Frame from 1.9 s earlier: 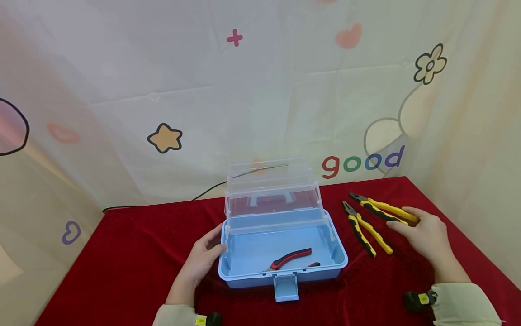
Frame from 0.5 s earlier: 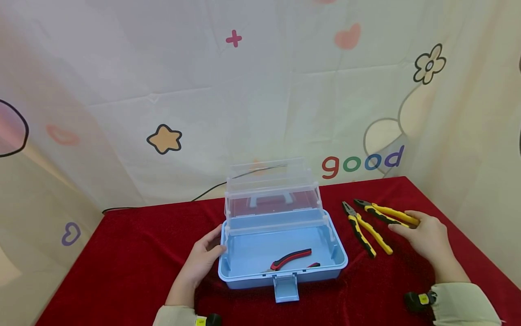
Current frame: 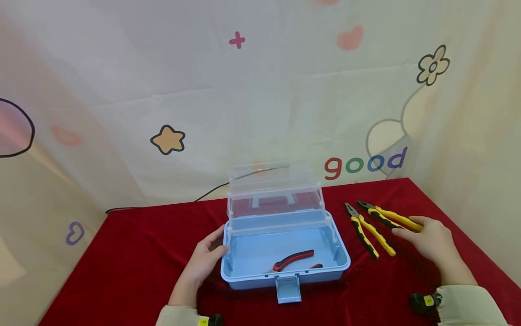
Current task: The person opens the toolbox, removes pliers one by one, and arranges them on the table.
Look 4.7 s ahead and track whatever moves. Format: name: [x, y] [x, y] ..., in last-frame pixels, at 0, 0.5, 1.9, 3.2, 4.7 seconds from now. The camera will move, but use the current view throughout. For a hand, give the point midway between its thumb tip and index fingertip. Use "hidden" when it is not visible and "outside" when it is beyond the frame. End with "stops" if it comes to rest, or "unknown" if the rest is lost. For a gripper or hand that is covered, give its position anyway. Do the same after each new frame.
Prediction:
yellow and black pliers: [387, 216] [385, 220] [378, 225] stops
right hand: [394, 220] [392, 228] [389, 238] [375, 227] [340, 229]

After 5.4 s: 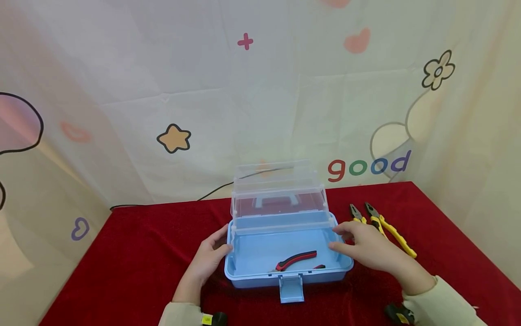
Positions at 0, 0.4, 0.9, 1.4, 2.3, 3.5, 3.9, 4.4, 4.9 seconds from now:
red and black pliers: [296, 262] [296, 262] [296, 262] [296, 262] [295, 261] [289, 257] [290, 256] [291, 253] [292, 250]
right hand: [329, 234] [322, 235] [311, 242] [307, 248] [306, 257] [304, 254] [304, 250] [303, 245] [305, 243]

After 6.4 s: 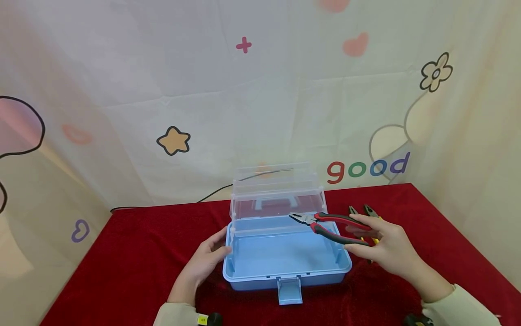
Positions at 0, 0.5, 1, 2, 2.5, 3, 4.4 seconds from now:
red and black pliers: [329, 225] [341, 223] [355, 221] [374, 215] [385, 213] [393, 212] [407, 216]
right hand: [346, 226] [358, 225] [368, 224] [385, 218] [392, 217] [401, 216] [409, 218]

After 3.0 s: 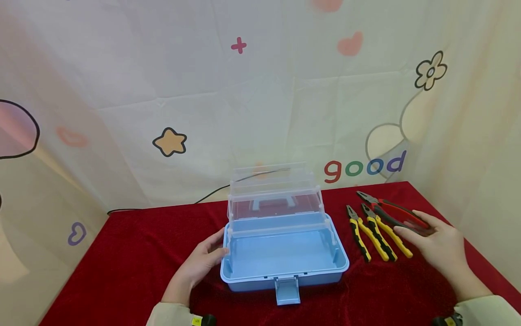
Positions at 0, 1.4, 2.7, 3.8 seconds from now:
red and black pliers: [390, 211] [403, 215] [401, 220] hidden
right hand: [398, 215] [406, 216] [406, 225] unknown

